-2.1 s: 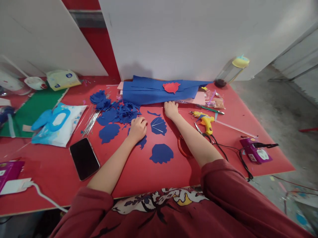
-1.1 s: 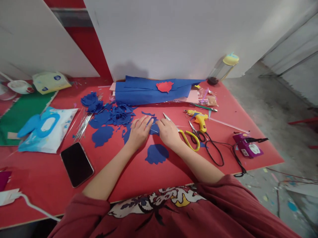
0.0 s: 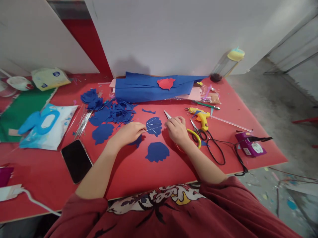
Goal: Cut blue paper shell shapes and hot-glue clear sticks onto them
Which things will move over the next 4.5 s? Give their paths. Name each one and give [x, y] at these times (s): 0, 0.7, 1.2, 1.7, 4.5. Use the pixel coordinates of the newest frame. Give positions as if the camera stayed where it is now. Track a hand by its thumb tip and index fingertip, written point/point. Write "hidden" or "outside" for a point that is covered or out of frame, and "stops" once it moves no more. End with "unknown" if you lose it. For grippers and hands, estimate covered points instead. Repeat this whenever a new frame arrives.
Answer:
long thin clear stick: [145, 130] [142, 130] [137, 129] [136, 124] [144, 125]
left hand: [143, 129]/[146, 132] [137, 130]/[140, 134] [133, 128]/[136, 131] [133, 123]/[135, 126] [137, 130]/[144, 125]
right hand: [169, 125]/[165, 126] [168, 124]/[167, 126] [181, 131]/[182, 131] [182, 141]/[183, 132] unknown

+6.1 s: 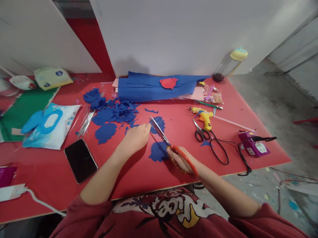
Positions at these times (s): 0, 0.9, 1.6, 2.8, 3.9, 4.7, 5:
long thin clear stick: [148, 126] [118, 145] [121, 143] stops
left hand: [143, 132]/[147, 132] [142, 133]/[145, 133] [150, 134]/[150, 132] [148, 134]/[148, 135] [147, 134]/[148, 135] [147, 133]/[150, 132] [147, 131]/[148, 126]

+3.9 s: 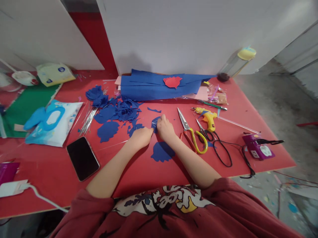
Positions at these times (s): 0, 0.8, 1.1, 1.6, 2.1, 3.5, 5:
left hand: [149, 133]/[150, 134] [149, 133]/[152, 131] [149, 130]/[151, 125] [148, 130]/[151, 126] [148, 130]/[151, 123] [147, 131]/[153, 126] [147, 131]/[153, 127]
right hand: [161, 124]/[159, 124] [161, 124]/[159, 123] [161, 124]/[159, 123] [160, 123]/[159, 123] [167, 118]/[164, 120] [165, 127]/[163, 127] [165, 127]/[163, 128]

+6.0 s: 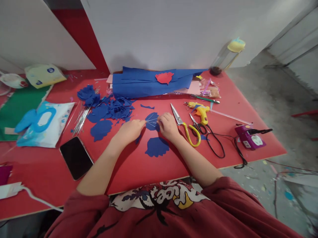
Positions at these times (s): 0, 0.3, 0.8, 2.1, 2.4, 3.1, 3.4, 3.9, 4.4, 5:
yellow hot glue gun: [201, 110] [201, 110] [201, 110] [200, 109] [202, 106] [162, 124] [163, 123] [174, 116] [173, 116] [167, 103]
long thin clear stick: [144, 122] [135, 118] [127, 117] hidden hidden hidden hidden hidden hidden hidden
left hand: [140, 126]/[144, 125] [128, 120]/[133, 119] [121, 117]/[127, 116] [145, 134]/[149, 132] [145, 134]/[148, 133] [155, 144]/[159, 129] [154, 142]/[157, 129] [120, 122]/[117, 113] [135, 129]/[137, 122] [148, 136]/[151, 133]
right hand: [158, 121]/[156, 123] [165, 116]/[162, 118] [169, 115]/[167, 116] [199, 116]/[201, 115] [197, 113]/[198, 112] [161, 136]/[163, 133] [162, 135]/[165, 135] [169, 127]/[171, 130] [167, 126]/[166, 123] [164, 117]/[165, 113]

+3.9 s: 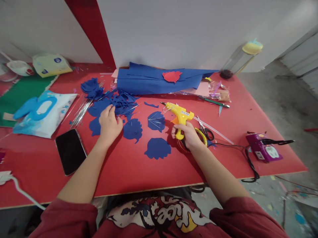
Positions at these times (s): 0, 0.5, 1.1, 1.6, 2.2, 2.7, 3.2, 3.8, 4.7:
yellow hot glue gun: [180, 114] [177, 115] [171, 100] [170, 103] [166, 109] [162, 113] stops
left hand: [121, 118]/[119, 108] [136, 126]/[139, 119] [149, 135]/[153, 132] stops
right hand: [174, 126]/[176, 131] [171, 125]/[171, 122] [169, 115]/[170, 111] [171, 118]/[177, 119] [170, 121]/[176, 124] [167, 124]/[173, 127] [167, 123]/[171, 126] [166, 124]/[173, 128] [166, 123]/[173, 129]

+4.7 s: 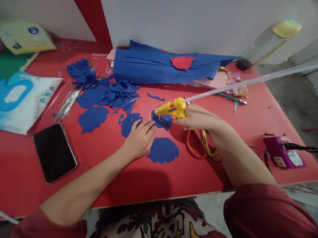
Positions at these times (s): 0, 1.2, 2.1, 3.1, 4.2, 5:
yellow hot glue gun: [174, 108] [178, 106] [183, 102] [186, 99] [187, 102] [177, 110]
right hand: [175, 121]/[184, 128] [178, 119]/[188, 125] [182, 115]/[194, 123] [182, 113]/[194, 121] [188, 117]/[190, 119] [179, 121]/[174, 120]

